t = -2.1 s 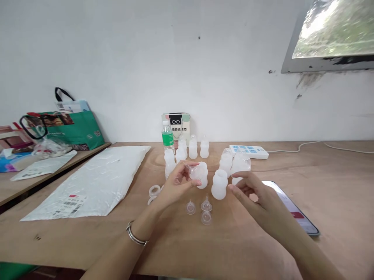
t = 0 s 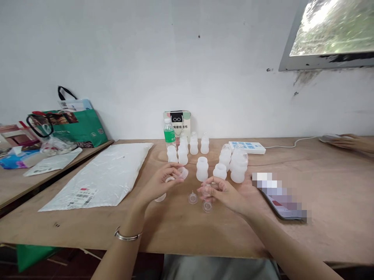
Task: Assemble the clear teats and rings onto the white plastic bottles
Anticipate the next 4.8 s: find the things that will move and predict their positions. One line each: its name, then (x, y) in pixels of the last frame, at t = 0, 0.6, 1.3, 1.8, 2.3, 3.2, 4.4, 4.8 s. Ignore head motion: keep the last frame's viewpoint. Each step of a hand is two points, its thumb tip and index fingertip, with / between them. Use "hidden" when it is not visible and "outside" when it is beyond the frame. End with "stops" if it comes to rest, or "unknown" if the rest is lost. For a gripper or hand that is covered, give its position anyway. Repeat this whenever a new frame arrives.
white plastic bottle: (238, 168) (238, 168) (243, 167) (214, 189) (212, 188) (220, 193) (214, 190) (243, 181)
clear screw ring: (182, 173) (171, 192) stops
clear screw ring: hidden hidden hidden (201, 186) (197, 182) (207, 177) (195, 175) (185, 168)
clear teat: (207, 189) (218, 201) stops
clear teat: hidden hidden hidden hidden (191, 178) (204, 172) (191, 172) (183, 166)
clear bottle cap: hidden hidden hidden (193, 184) (184, 170) (172, 150) stops
left hand: (185, 181)/(183, 183) (173, 196)/(179, 187) (187, 159)/(188, 155) (198, 183)/(199, 180) unknown
right hand: (204, 187)/(203, 188) (219, 203)/(214, 200) (236, 172)/(243, 166) (210, 201)/(206, 189) (210, 196)/(211, 182) (216, 193)/(213, 187) (223, 190)/(215, 187) (239, 194)/(241, 182)

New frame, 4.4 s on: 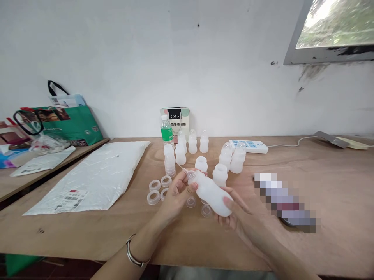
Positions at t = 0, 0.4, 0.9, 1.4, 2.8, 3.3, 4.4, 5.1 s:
white plastic bottle: (201, 165) (201, 165) (201, 165) (201, 165) (201, 165) (201, 165) (202, 169) (188, 164)
white plastic bottle: (220, 175) (220, 175) (220, 175) (220, 175) (220, 175) (220, 175) (220, 175) (199, 161)
white plastic bottle: (214, 195) (247, 184) (238, 183) (238, 183) (238, 183) (238, 183) (237, 186) (210, 169)
clear screw ring: (192, 178) (181, 169) (186, 172) (202, 178) (198, 187) (189, 221) (191, 225) (191, 225)
clear teat: (188, 174) (180, 167) (185, 170) (201, 177) (202, 187) (200, 188) (179, 186) (179, 186)
left hand: (200, 182)/(202, 173) (184, 167)/(186, 166) (192, 173)/(190, 166) (206, 186)/(205, 170) (200, 187)/(204, 178) (196, 234)/(190, 216) (204, 168)/(204, 157) (190, 160)/(190, 153)
right hand: (224, 196)/(215, 191) (242, 199)/(244, 184) (240, 195)/(247, 180) (208, 178)/(205, 166) (202, 183)/(197, 184) (199, 186)/(198, 183) (223, 179)/(223, 164) (200, 159)/(200, 158)

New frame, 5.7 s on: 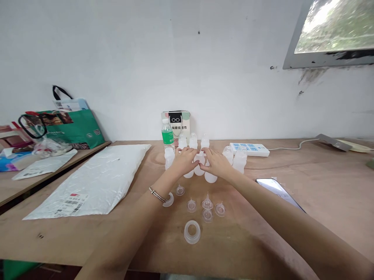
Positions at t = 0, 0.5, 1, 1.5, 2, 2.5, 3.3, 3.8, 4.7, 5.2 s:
white plastic bottle: (239, 163) (239, 163) (243, 153) (225, 175) (225, 179) (222, 184) (220, 185) (219, 180) (230, 174) (230, 174)
clear screw ring: hidden hidden (236, 144) (209, 168) (211, 172) (208, 171) (204, 177) (202, 178) (207, 177) (213, 184)
clear teat: hidden hidden hidden (202, 165) (205, 168) (203, 166) (200, 173) (197, 178) (206, 177) (212, 183)
clear bottle cap: hidden hidden (233, 141) (158, 153) (170, 154) stops
left hand: (197, 160)/(199, 154) (188, 155)/(191, 149) (192, 163)/(194, 152) (152, 142)/(160, 153) (176, 158)/(172, 156) (204, 172)/(209, 162) (211, 191)/(208, 160) (210, 174)/(201, 184) (213, 190)/(208, 173) (209, 182)/(209, 180)
right hand: (202, 163)/(201, 154) (236, 149)/(251, 138) (235, 163)/(240, 149) (221, 182)/(216, 166) (222, 184)/(218, 168) (217, 192)/(211, 177) (215, 196)/(212, 181) (224, 185)/(218, 176) (234, 169)/(234, 170) (216, 180)/(211, 175)

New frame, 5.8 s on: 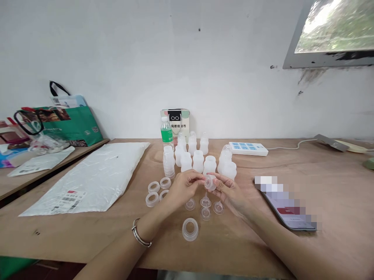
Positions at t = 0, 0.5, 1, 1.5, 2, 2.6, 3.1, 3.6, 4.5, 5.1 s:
clear screw ring: (190, 229) (190, 229) (190, 229) (190, 229) (190, 229) (190, 229) (190, 229) (190, 229) (154, 221) (149, 220)
clear screw ring: (210, 183) (212, 185) (213, 185) (211, 187) (211, 187) (210, 183) (195, 170) (160, 214) (169, 210) (169, 210)
clear teat: (209, 182) (211, 184) (212, 185) (210, 186) (210, 186) (210, 184) (210, 183) (232, 203) (210, 195) (204, 189)
left hand: (203, 181)/(208, 182) (207, 183)/(209, 186) (208, 185)/(212, 188) (207, 185)/(203, 189) (208, 186)/(206, 187) (205, 181)/(210, 182) (198, 177)/(200, 164) (162, 220)/(167, 206) (158, 226)/(161, 208) (180, 190)/(181, 179)
right hand: (214, 179)/(209, 175) (214, 181)/(208, 177) (215, 181)/(209, 179) (212, 185)/(207, 180) (210, 188)/(206, 181) (213, 182)/(207, 177) (215, 182)/(209, 178) (232, 202)/(229, 201) (201, 215)/(205, 186) (197, 205)/(198, 185)

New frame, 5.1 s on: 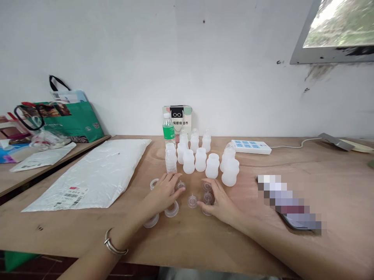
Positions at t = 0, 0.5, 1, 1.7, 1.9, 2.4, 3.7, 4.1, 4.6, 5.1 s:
white plastic bottle: (228, 156) (228, 156) (227, 156) (227, 203) (239, 192) (226, 206) (215, 187) (253, 166) (239, 157) (239, 157)
clear screw ring: hidden hidden hidden (207, 194) (223, 183) (209, 179) (200, 176) (185, 163) (195, 168) (211, 178)
clear teat: (181, 186) (195, 187) stops
clear teat: hidden hidden hidden (198, 190) (216, 179) (205, 172) (196, 173) (195, 170) (194, 166) (210, 178)
clear bottle cap: hidden hidden hidden (173, 172) (180, 173) hidden hidden (186, 178) stops
left hand: (184, 187)/(184, 177) (198, 190)/(198, 189) (192, 167)/(193, 164) (168, 159)/(170, 171) (179, 168)/(176, 168) (201, 166)/(217, 170) (208, 190)/(211, 168) (193, 158)/(189, 165) (201, 175)/(198, 162) (211, 188)/(214, 167)
right hand: (200, 203)/(202, 182) (228, 196)/(233, 173) (229, 166)/(226, 154) (227, 217)/(219, 203) (237, 201)/(229, 191) (225, 190)/(213, 201) (209, 195)/(208, 178) (246, 170)/(260, 156) (236, 162)/(239, 153) (210, 175)/(202, 170)

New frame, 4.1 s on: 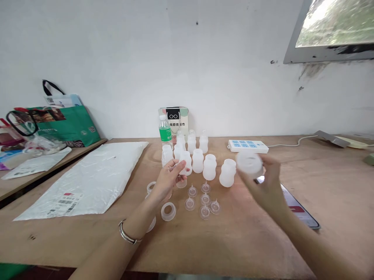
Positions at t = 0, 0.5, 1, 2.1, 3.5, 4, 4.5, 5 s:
white plastic bottle: (250, 166) (236, 157) stops
white plastic bottle: (181, 140) (181, 140) (181, 140) (181, 140) (181, 141) (187, 117) (221, 201) (239, 186)
clear screw ring: (180, 166) (191, 170) (206, 181) (208, 182) hidden (151, 176) (151, 176) hidden
clear teat: (190, 172) (189, 168) (205, 180) (208, 181) (226, 202) stops
clear bottle cap: hidden hidden hidden hidden (181, 133) (162, 110) (187, 190) (174, 165)
left hand: (188, 160)/(185, 167) (197, 177)/(194, 164) (207, 190)/(210, 169) (202, 182)/(207, 176) (188, 133)/(186, 129) (170, 109)/(170, 103) (184, 174)/(182, 177) (180, 167)/(177, 164)
right hand: (242, 171)/(256, 156) (233, 162)/(236, 154) (206, 177)/(198, 172) (209, 180)/(202, 175) (231, 199)/(232, 198) (249, 182)/(243, 183) (228, 202)/(221, 204) (240, 185)/(234, 182)

